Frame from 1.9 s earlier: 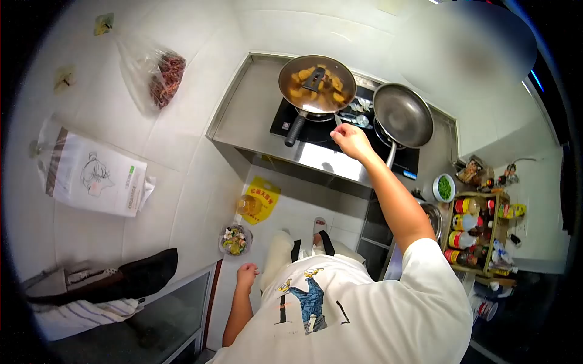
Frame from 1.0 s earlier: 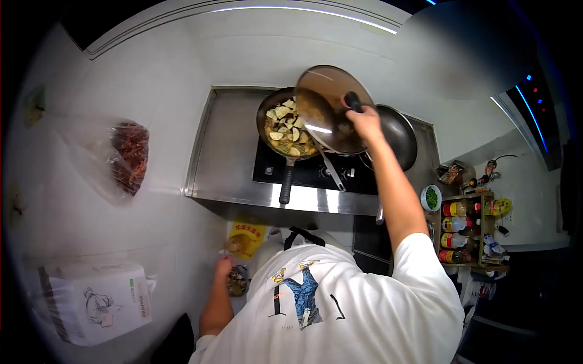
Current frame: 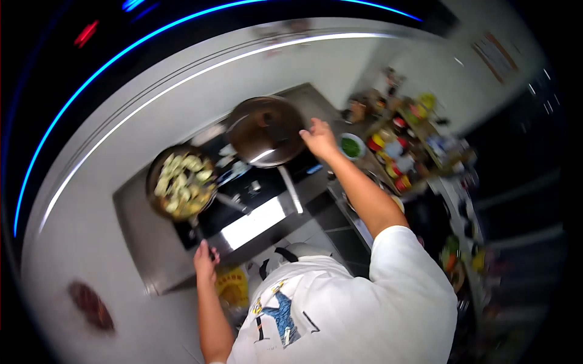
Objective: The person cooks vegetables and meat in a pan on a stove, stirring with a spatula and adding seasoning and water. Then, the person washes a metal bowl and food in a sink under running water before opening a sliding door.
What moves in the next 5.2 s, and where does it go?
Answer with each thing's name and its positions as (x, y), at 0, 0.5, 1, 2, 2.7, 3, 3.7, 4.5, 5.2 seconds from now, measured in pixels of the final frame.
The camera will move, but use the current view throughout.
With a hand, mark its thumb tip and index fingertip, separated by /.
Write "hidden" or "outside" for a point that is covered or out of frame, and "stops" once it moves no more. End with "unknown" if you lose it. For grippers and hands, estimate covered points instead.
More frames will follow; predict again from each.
blue and white salt bag: (441, 147) (441, 147) (440, 139) (244, 212) (169, 253) (147, 241) (151, 188) (144, 183) (132, 205)
small metal spoon: hidden hidden hidden hidden (182, 261) (181, 247) (177, 170) (167, 160) (167, 159)
left hand: (203, 241)/(210, 245) (191, 264)/(205, 267) (265, 274)/(267, 282) (225, 227)/(233, 216) (149, 264)/(158, 247) (130, 255)/(139, 239) (138, 205)/(147, 195) (132, 201)/(142, 192) (125, 226)/(132, 214)
right hand: (303, 131)/(313, 120) (422, 131)/(420, 137) (436, 138)/(430, 143) (281, 209)/(275, 209) (186, 258)/(181, 254) (167, 236)/(162, 233) (180, 161)/(179, 165) (175, 147)/(174, 151) (176, 143)/(176, 147)

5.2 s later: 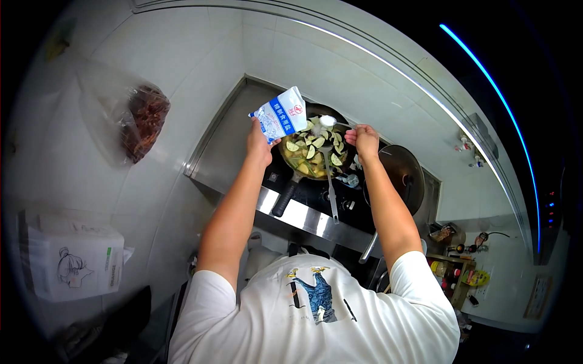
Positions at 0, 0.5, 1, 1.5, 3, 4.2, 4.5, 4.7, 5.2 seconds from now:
blue and white salt bag: (281, 115) (281, 120) (290, 121) (294, 121) (302, 121) (281, 122) (285, 121) (289, 123) (326, 139)
small metal spoon: (339, 124) (349, 120) (347, 128) (344, 135) (343, 130) (348, 128) (342, 131) (338, 134) hidden
left hand: (254, 118)/(267, 117) (252, 123)/(266, 122) (262, 122)/(276, 121) (265, 123)/(278, 123) (274, 121)/(289, 123) (254, 126)/(268, 125) (257, 125)/(272, 126) (260, 125)/(274, 126) (297, 137)/(313, 139)
right hand: (358, 125)/(354, 126) (367, 122)/(363, 122) (375, 132)/(369, 131) (371, 136)/(365, 136) (362, 129)/(357, 129) (372, 131)/(367, 130) (370, 133)/(366, 133) (366, 134)/(361, 135) (347, 156)/(357, 148)

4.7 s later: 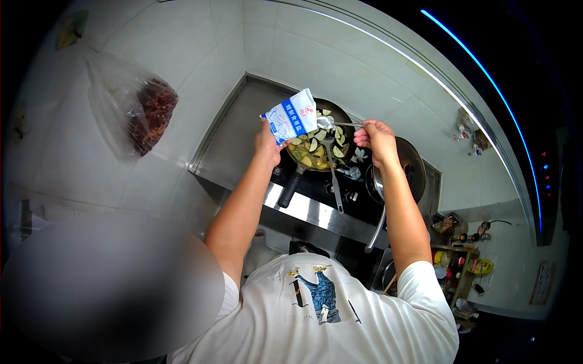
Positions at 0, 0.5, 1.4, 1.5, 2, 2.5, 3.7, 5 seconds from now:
blue and white salt bag: (291, 116) (328, 129) (471, 292) stops
metal spatula: (334, 176) (334, 176) (334, 176) (334, 176) (334, 176) (335, 160) (353, 153) (352, 122)
left hand: (264, 118)/(278, 119) (300, 128)/(316, 130) (369, 266)/(364, 268) (362, 267)/(357, 269) (303, 245)/(303, 250) (291, 186)/(292, 194) stops
right hand: (366, 123)/(362, 124) (350, 143)/(359, 137) (473, 293)/(467, 297) (472, 295)/(467, 298) (403, 252)/(401, 251) (346, 188)/(349, 177) (381, 167)/(381, 163) (373, 141)/(375, 139)

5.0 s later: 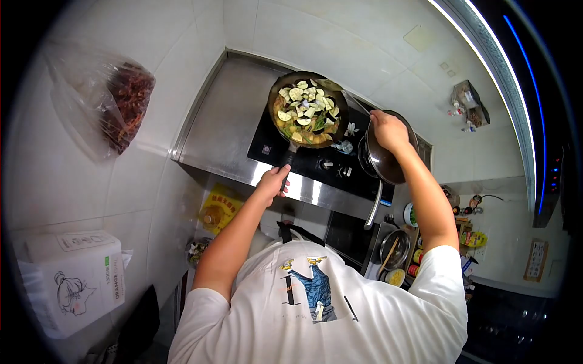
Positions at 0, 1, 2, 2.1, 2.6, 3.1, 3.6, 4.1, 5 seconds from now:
metal spatula: (348, 96) (336, 109) (336, 95) (321, 82) (320, 95) (318, 102) (331, 113) (362, 136) (352, 93)
right hand: (373, 116)/(374, 114) (352, 115)/(351, 112) (365, 101)/(364, 99) (352, 87)/(350, 85) (353, 97)/(351, 93) (353, 103)/(348, 100) (369, 119)/(361, 114) (400, 156)/(398, 149) (376, 106)/(378, 109)

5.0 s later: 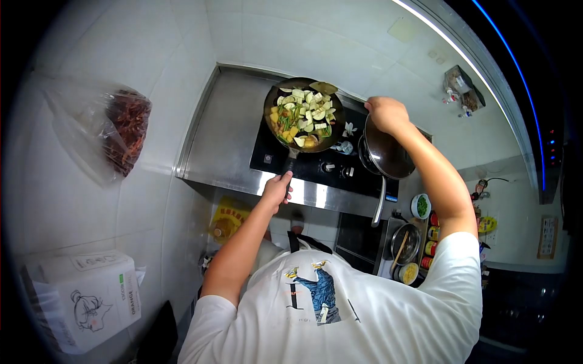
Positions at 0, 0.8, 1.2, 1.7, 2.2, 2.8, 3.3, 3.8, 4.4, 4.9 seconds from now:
metal spatula: (343, 94) (327, 114) (343, 99) (321, 105) (298, 91) (287, 97) (293, 116) (343, 114) (343, 144) (339, 129)
right hand: (368, 104)/(371, 106) (352, 126)/(352, 126) (376, 109)/(373, 106) (351, 111)/(348, 111) (320, 87)/(321, 87) (311, 91)/(309, 89) (324, 103)/(315, 101) (379, 123)/(375, 115) (371, 153)/(372, 150) (370, 152)/(368, 150)

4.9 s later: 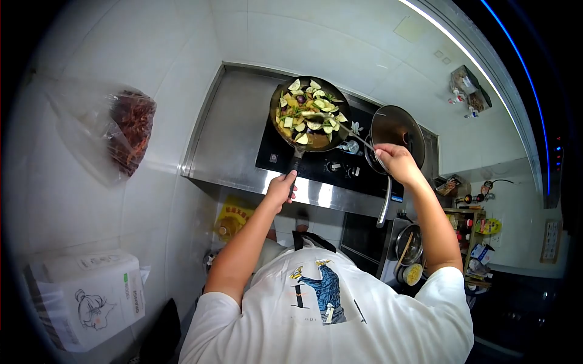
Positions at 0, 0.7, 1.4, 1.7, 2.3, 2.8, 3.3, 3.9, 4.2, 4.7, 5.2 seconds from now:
metal spatula: (344, 129) (345, 134) (348, 135) (338, 127) (331, 125) (327, 148) (339, 146) (326, 152) (324, 150) (322, 151) (318, 151)
left hand: (295, 172)/(296, 182) (294, 171)/(296, 181) (256, 212)/(260, 221) (237, 243)/(238, 250) (255, 267)/(256, 271) (251, 276)/(250, 280) (235, 249)/(236, 252) (229, 249)/(229, 255) (231, 252)/(232, 258) (241, 262)/(242, 267) (254, 293)/(255, 296)
right hand: (376, 153)/(374, 151) (367, 154)/(369, 149) (352, 146)/(351, 150) (344, 139)/(344, 142) (339, 138)/(341, 141) (352, 165)/(351, 160) (366, 174)/(367, 167) (356, 178)/(349, 187) (357, 172)/(349, 183) (353, 166)/(345, 176) (348, 166)/(339, 174)

